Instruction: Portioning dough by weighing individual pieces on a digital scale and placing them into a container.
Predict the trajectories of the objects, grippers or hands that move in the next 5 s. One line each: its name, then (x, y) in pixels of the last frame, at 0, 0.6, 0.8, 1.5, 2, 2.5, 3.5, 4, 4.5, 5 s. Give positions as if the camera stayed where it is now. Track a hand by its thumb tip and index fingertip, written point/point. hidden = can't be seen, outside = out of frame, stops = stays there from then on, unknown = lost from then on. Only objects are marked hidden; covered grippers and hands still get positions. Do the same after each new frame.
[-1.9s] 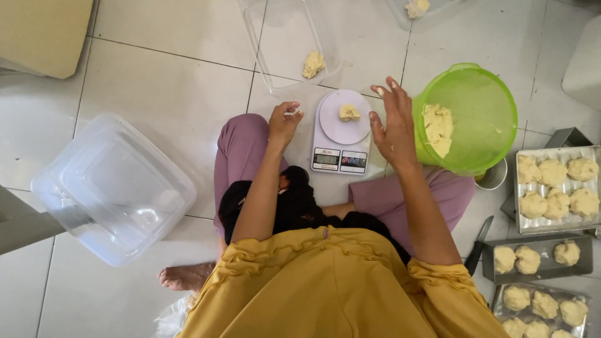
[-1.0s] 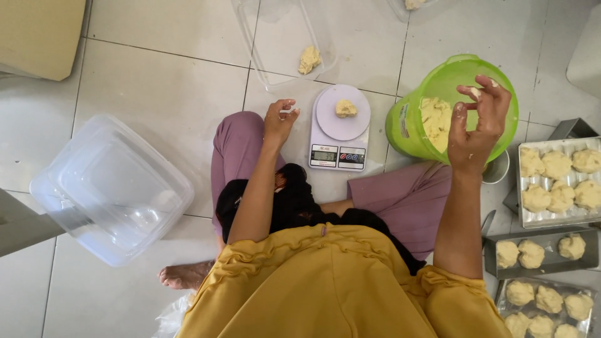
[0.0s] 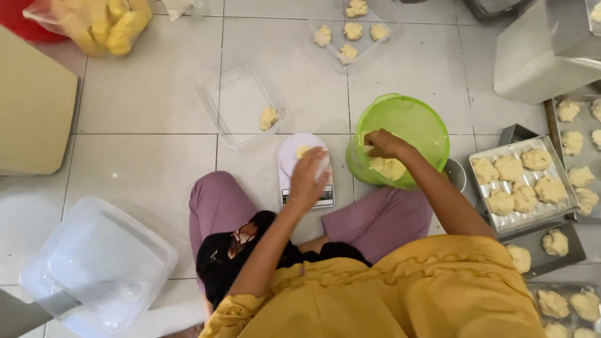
small pinch of dough: hidden (399, 136) (416, 126) (314, 150) hidden hidden hidden hidden hidden hidden
left hand: (328, 171)/(328, 152) (382, 174)/(370, 147) (377, 172)/(368, 145) (260, 162)/(259, 154) (299, 177)/(306, 156) (296, 179)/(302, 159) (267, 162)/(262, 145) (235, 162)/(237, 155) (252, 165)/(252, 158) (255, 164)/(256, 159)
right hand: (371, 155)/(371, 151) (399, 144)/(399, 136) (416, 135)/(417, 125) (335, 161)/(311, 119) (314, 161)/(287, 130) (320, 161)/(298, 128) (344, 172)/(333, 159) (331, 175)/(327, 167) (331, 165)/(320, 170) (310, 159)/(313, 150)

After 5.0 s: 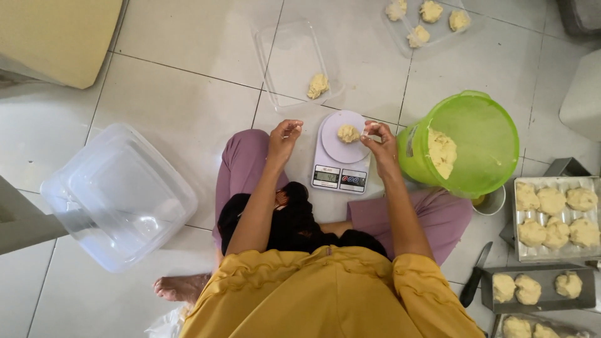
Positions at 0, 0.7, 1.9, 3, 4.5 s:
left hand: (300, 129)/(302, 123) (297, 126)/(299, 120) (297, 126)/(299, 121) (293, 124)/(295, 118) (233, 113)/(243, 105)
right hand: (360, 138)/(365, 129) (350, 128)/(367, 111) (350, 134)/(356, 126) (374, 147)/(366, 130) (358, 167)/(361, 160)

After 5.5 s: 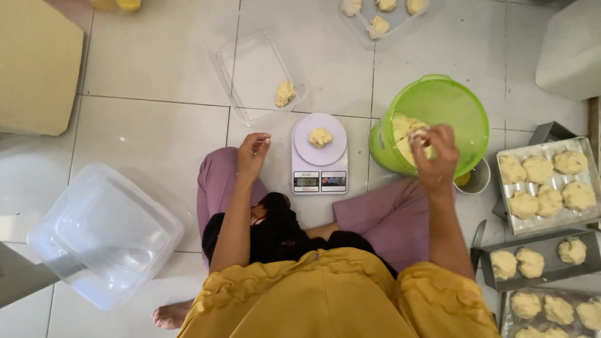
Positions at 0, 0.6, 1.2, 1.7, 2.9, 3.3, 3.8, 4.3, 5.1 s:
right hand: (416, 135)/(414, 136) (423, 133)/(422, 128) (420, 132)/(420, 124) (443, 124)/(441, 121) (437, 132)/(425, 101) (346, 134)/(346, 109) (326, 135)/(326, 127) (326, 134)/(327, 142) (326, 136)/(324, 130)

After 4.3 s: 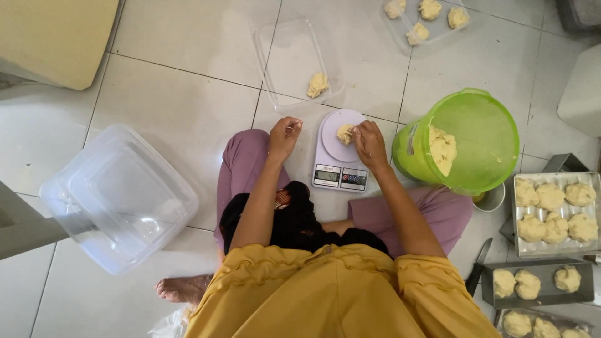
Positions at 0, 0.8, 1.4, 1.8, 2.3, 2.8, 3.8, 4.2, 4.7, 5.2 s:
left hand: (300, 126)/(301, 124) (300, 126)/(301, 123) (299, 126)/(301, 124) (300, 126)/(301, 124) (300, 127)/(301, 125) (299, 129)/(301, 126) (297, 130)/(299, 128) (284, 114)/(277, 105) (293, 115)/(284, 101) (290, 115)/(282, 102)
right hand: (354, 127)/(353, 136) (351, 129)/(350, 124) (341, 132)/(355, 122) (349, 131)/(352, 129) (356, 125)/(350, 126) (362, 147)/(357, 137) (384, 154)/(375, 145) (351, 150)/(355, 131) (340, 143)/(337, 129) (350, 124)/(351, 116)

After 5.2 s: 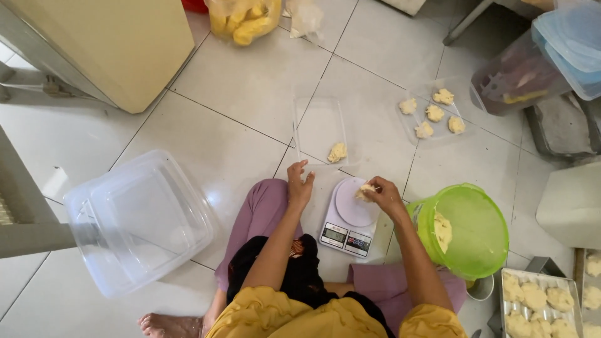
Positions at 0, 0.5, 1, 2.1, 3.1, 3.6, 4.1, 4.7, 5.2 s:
small dough ball: (364, 192) (322, 150) (310, 152) stops
green plastic bucket: (460, 231) (460, 231) (460, 231) (460, 231) (460, 231) (460, 218) (448, 240) (453, 241) (446, 237)
large lump of dough: (442, 231) (442, 231) (442, 231) (442, 231) (442, 231) (439, 217) (463, 229) (431, 222) (460, 229)
left hand: (313, 174)/(308, 161) (300, 169)/(294, 158) (300, 169)/(296, 160) (304, 170)/(302, 161) (436, 242)/(452, 220) (437, 244)/(425, 227) (418, 220)/(446, 198) (425, 217)/(455, 202) (416, 213)/(441, 196)
right hand: (365, 192)/(366, 186) (318, 163)/(320, 142) (318, 151)/(304, 138) (314, 155)/(305, 133) (431, 220)/(427, 206) (428, 238)/(414, 226) (432, 260)/(437, 236) (410, 206)/(414, 206) (447, 253)/(448, 232)

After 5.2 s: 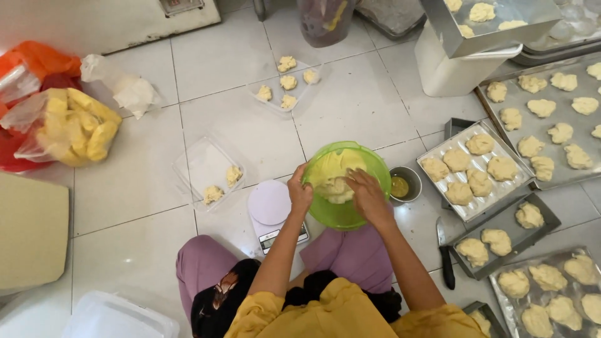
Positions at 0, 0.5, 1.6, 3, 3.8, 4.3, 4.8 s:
green plastic bucket: (346, 185) (342, 185) (340, 184) (339, 172) (341, 166) stops
large lump of dough: (337, 177) (326, 182) (329, 178) (325, 183) (344, 171) (338, 165) (338, 159)
left hand: (306, 188)/(312, 161) (305, 186)/(315, 159) (304, 185)/(312, 159) (299, 176)/(301, 156) (347, 196)/(332, 155) (349, 167)/(342, 161) (359, 153)/(350, 160)
right hand: (356, 196)/(344, 179) (325, 162)/(329, 161) (336, 160)/(343, 154) (339, 188)/(336, 177) (344, 174)/(344, 161) (378, 164)/(373, 111) (340, 181)/(342, 169)

